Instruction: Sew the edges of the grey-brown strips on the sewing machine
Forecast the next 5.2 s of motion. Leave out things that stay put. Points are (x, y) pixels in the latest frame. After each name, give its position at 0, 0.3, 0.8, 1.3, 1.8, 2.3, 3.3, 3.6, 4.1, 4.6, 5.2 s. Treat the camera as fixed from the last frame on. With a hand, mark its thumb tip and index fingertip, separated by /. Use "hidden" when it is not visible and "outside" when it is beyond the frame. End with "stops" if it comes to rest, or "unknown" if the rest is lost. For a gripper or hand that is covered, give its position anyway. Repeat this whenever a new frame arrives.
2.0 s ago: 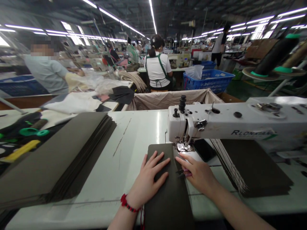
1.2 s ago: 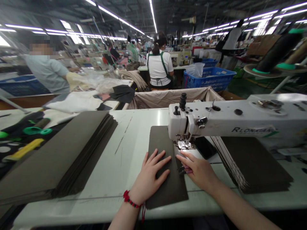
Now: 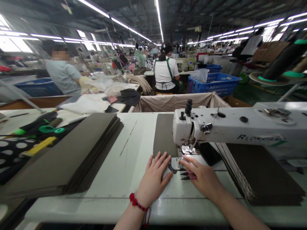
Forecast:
grey-brown fabric strip: (166, 135) (165, 132) (165, 132) (165, 132) (166, 132) (151, 157) (166, 204) (166, 205) (165, 206) (162, 222) outside
thread snips with pink handle: (189, 176) (189, 175) (189, 175) (186, 174) (187, 173) (192, 171) outside outside (225, 227) outside (274, 219)
right hand: (193, 173)/(181, 161) (194, 172)/(181, 161) (193, 173)/(181, 161) (192, 174)/(181, 161) (189, 173)/(182, 160) (195, 174)/(187, 164) outside outside (223, 224)/outside (219, 229)/(209, 214) (250, 218)/(245, 219)

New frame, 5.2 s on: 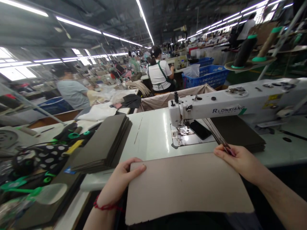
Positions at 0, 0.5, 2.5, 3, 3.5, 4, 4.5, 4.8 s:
grey-brown fabric strip: (185, 187) (189, 191) (98, 141) stops
grey-brown fabric strip: (236, 129) (236, 129) (236, 129) (235, 130) (229, 145) (173, 170) (170, 163) (172, 158)
thread snips with pink handle: (229, 150) (227, 153) (251, 153) (242, 151) (274, 201) (186, 165) (184, 145) (185, 146)
right hand: (216, 153)/(216, 157) (213, 157)/(214, 160) (241, 151)/(237, 144) (234, 150)/(232, 137) (257, 187)/(241, 172) (180, 168)/(176, 164) (188, 146)/(180, 138) (187, 146)/(179, 139)

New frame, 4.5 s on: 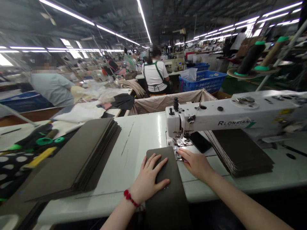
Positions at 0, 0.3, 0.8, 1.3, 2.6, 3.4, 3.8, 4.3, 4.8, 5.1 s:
grey-brown fabric strip: (165, 185) (168, 177) (168, 176) (169, 175) (164, 146) (160, 132) (160, 129) stops
left hand: (167, 180)/(168, 159) (171, 173)/(172, 154) unknown

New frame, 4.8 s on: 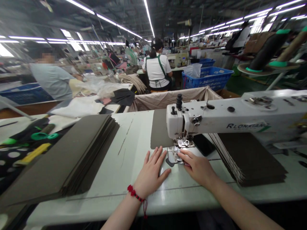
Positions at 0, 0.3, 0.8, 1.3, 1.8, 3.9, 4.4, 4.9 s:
grey-brown fabric strip: (160, 128) (160, 129) (148, 147) (163, 186) (166, 183) (61, 156) stops
grey-brown fabric strip: (249, 153) (249, 153) (249, 153) (249, 153) (249, 153) (249, 153) (249, 151) (175, 214)
thread snips with pink handle: (185, 164) (185, 164) (185, 163) (235, 202) (221, 213) hidden (259, 182) (224, 173)
left hand: (169, 170)/(168, 151) (171, 164)/(168, 147) (152, 158)/(152, 148) (143, 200)/(157, 186) (153, 195)/(161, 183) (60, 190)/(68, 169) (89, 192)/(88, 176) (170, 198)/(170, 174)
right hand: (187, 164)/(178, 154) (186, 164)/(179, 154) (187, 164)/(179, 154) (229, 200)/(226, 204) (219, 219)/(221, 225) unknown

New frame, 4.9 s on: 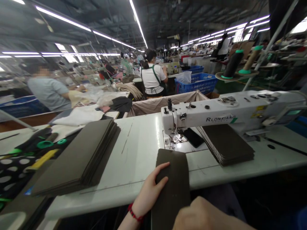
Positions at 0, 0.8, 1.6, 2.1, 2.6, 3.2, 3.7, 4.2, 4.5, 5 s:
grey-brown fabric strip: (171, 188) (165, 170) (165, 168) (165, 165) (163, 158) (161, 143) (158, 134) (156, 128) stops
thread snips with pink handle: (208, 156) (178, 154) stops
left hand: (167, 178)/(166, 161) (168, 165)/(171, 152) (167, 164)/(170, 152) (166, 162)/(169, 151) (166, 162)/(169, 151) (165, 162)/(169, 151) (165, 161)/(167, 149) (166, 159)/(165, 145) unknown

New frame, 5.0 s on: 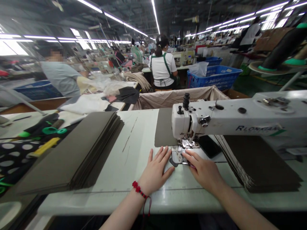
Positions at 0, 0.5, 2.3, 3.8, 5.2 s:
grey-brown fabric strip: (164, 127) (165, 127) (143, 183) (167, 185) (131, 185)
thread snips with pink handle: (189, 165) (189, 164) outside (219, 213) (256, 193)
left hand: (174, 168)/(174, 151) (173, 167)/(173, 150) (123, 216)/(138, 196) (182, 206)/(189, 188) (55, 175)/(67, 167)
right hand: (193, 165)/(183, 154) (192, 164)/(184, 154) (250, 228)/outside (217, 217)/(217, 223) (240, 192)/(241, 197)

